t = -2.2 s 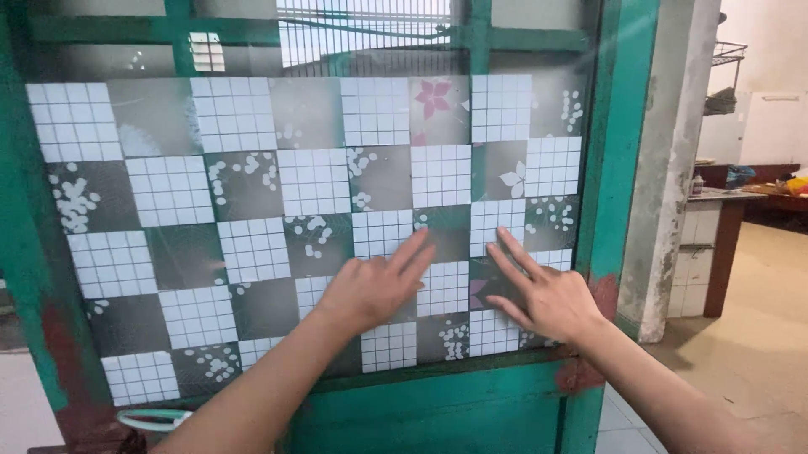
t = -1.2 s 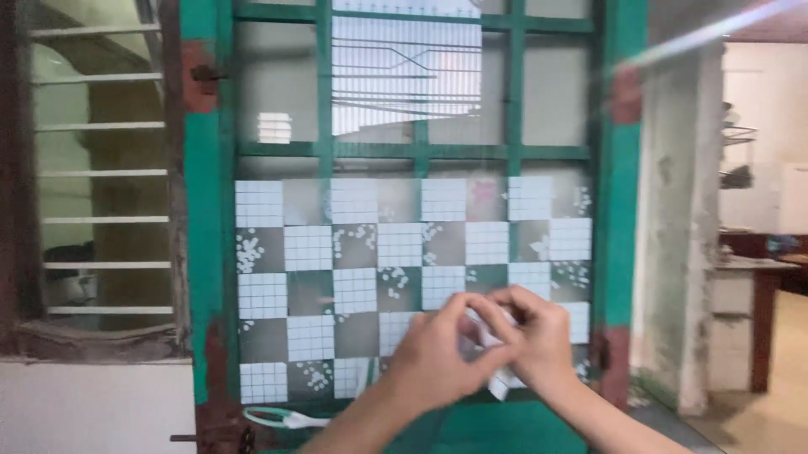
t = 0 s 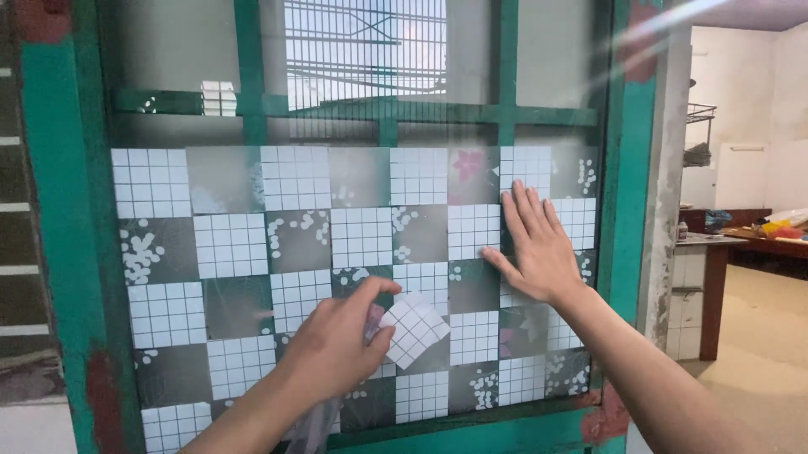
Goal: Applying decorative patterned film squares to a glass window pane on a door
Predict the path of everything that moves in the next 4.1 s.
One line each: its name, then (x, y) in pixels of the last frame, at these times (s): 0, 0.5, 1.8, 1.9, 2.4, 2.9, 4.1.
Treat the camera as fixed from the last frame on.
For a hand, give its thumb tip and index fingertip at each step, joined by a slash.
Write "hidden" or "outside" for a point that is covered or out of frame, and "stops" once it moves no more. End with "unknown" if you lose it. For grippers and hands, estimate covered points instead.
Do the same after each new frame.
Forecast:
white grid-patterned film square: (413, 329) (406, 322) outside outside outside (419, 416) (594, 334)
clear plastic ruler: (324, 410) (303, 431) hidden hidden outside (492, 452) (697, 273)
small clear spray bottle with white top: hidden hidden outside outside outside outside (129, 423)

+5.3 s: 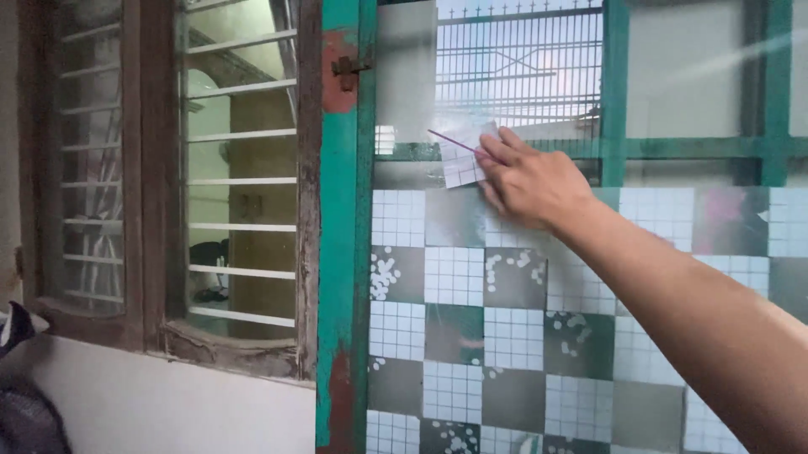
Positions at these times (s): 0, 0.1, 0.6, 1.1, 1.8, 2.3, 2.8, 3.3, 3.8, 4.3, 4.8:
white grid-patterned film square: (470, 156) (462, 157) (451, 162) stops
clear plastic ruler: (490, 159) (482, 156) (502, 149) (502, 150) (513, 170) (362, 216) (385, 215) (393, 215) (408, 222) (402, 202) (378, 214)
left hand: outside/(478, 410) (473, 401)/(469, 354) (431, 198)/(435, 160) (429, 215)/(436, 173) (429, 141)/(425, 121) (429, 135)/(420, 148) (430, 160)/(429, 142) (436, 170)/(443, 144) (458, 169)/(457, 152) (453, 147)/(454, 126) (427, 174)/(434, 156)
right hand: (481, 180)/(481, 161) (469, 185)/(473, 163) (480, 174)/(472, 152) (467, 179)/(469, 155) (462, 174)/(461, 165) (489, 160)/(483, 125) (508, 170)/(514, 117) (506, 180)/(511, 122) (495, 179)/(508, 128) (487, 175)/(511, 122) (483, 175)/(511, 122)

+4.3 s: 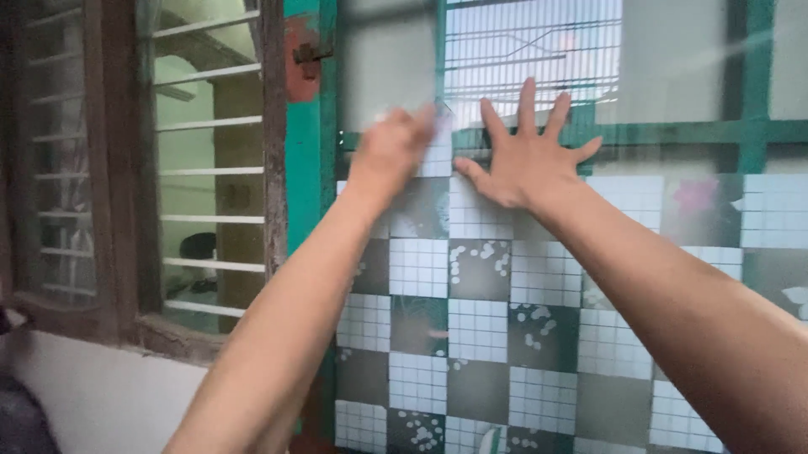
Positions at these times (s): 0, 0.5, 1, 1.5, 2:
clear plastic ruler: (376, 189) (351, 203) (364, 194) (334, 170) (335, 180)
left hand: (429, 129)/(430, 107) (401, 159)/(410, 140) (422, 152)/(423, 129) (360, 106)/(356, 85) (410, 152)/(371, 101)
right hand: (460, 159)/(488, 100) (455, 159)/(487, 100) (461, 155)/(486, 98) (455, 151)/(484, 100) (444, 153)/(488, 99)

